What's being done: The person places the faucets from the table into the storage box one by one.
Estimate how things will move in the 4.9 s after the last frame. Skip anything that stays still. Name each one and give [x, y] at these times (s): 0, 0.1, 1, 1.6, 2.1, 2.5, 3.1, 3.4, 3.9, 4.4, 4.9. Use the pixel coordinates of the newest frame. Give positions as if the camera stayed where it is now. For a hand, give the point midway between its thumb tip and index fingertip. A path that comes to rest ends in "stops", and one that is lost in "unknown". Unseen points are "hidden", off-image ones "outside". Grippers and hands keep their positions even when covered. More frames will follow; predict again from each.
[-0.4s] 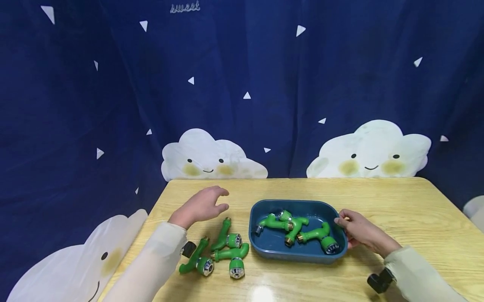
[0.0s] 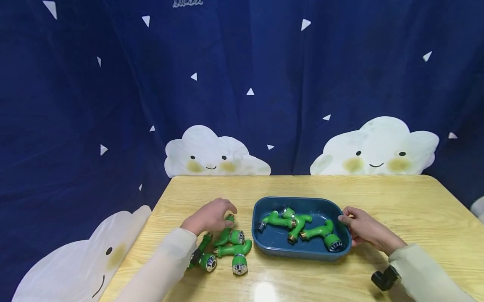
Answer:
green faucet with chrome knob: [228, 235] [231, 235] [233, 232] [231, 223] [233, 215] [233, 212] stops
left hand: [237, 218] [239, 224] [238, 230] [236, 221] [232, 216] [231, 212] [235, 206] [235, 207] [230, 202] [222, 206] [235, 215]

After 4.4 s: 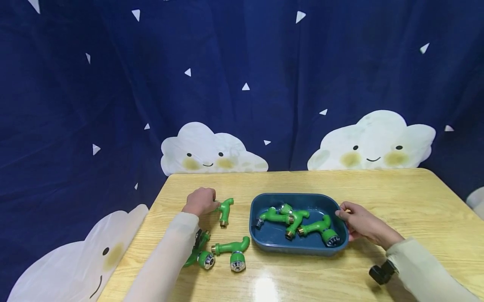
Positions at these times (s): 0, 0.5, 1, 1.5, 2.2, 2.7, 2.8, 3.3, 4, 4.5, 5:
green faucet with chrome knob: [225, 210] [227, 210] [227, 213] [227, 211] [224, 212] [227, 206] [228, 204] [237, 198] [257, 201] [276, 208] [288, 211]
left hand: [219, 203] [233, 212] [231, 212] [231, 212] [230, 211] [235, 204] [235, 202] [244, 195] [265, 197] [284, 205] [295, 211]

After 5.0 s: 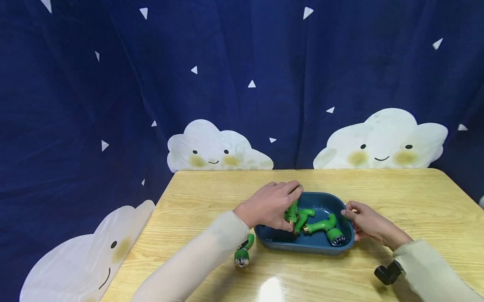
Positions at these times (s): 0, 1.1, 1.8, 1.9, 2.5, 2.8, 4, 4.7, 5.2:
green faucet with chrome knob: [293, 210] [308, 214] [316, 221] [317, 221] [323, 221] [326, 220] [314, 213] stops
left hand: [300, 210] [316, 213] [324, 222] [324, 223] [325, 224] [325, 223] [322, 205] [282, 193] [256, 200]

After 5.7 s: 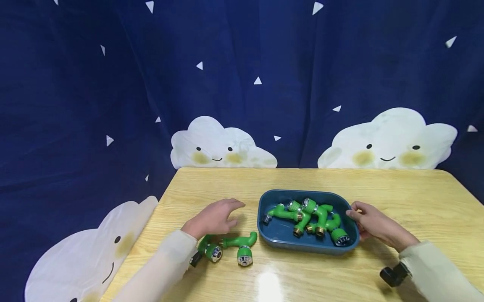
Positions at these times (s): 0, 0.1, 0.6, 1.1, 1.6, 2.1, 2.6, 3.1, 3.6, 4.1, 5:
green faucet with chrome knob: [242, 245] [242, 245] [245, 246] [243, 243] [243, 240] [243, 228] [241, 227] [243, 227] [242, 226] [238, 221] [237, 218]
left hand: [245, 214] [247, 222] [257, 248] [255, 244] [254, 240] [251, 226] [245, 212] [249, 226] [249, 223] [246, 215] [242, 218]

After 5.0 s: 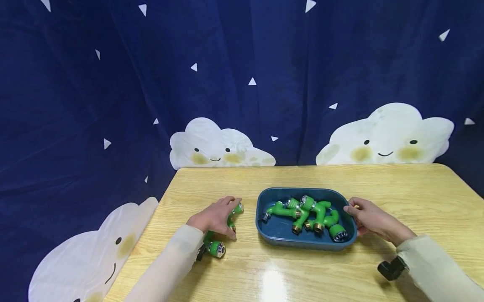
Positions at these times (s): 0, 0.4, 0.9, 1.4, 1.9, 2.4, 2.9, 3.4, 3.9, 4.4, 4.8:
green faucet with chrome knob: [233, 216] [232, 216] [231, 215] [231, 211] [234, 201] [250, 199] [276, 210] [287, 216] hidden hidden hidden
left hand: [241, 217] [240, 216] [240, 215] [241, 209] [244, 199] [261, 198] [285, 208] [293, 209] [297, 210] [295, 218] [295, 214]

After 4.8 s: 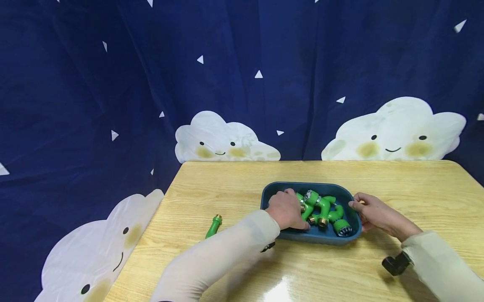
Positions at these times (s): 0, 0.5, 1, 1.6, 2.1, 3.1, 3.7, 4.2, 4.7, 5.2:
green faucet with chrome knob: hidden hidden [295, 229] [288, 227] [286, 223] stops
green faucet with chrome knob: [213, 227] [213, 227] [213, 227] [213, 227] [213, 227] [213, 227] [213, 227] [209, 239] [209, 237] [212, 228]
left hand: [299, 208] [298, 211] [293, 215] [286, 220] [287, 202] [255, 198] [232, 209] [219, 222] [223, 217] [222, 209]

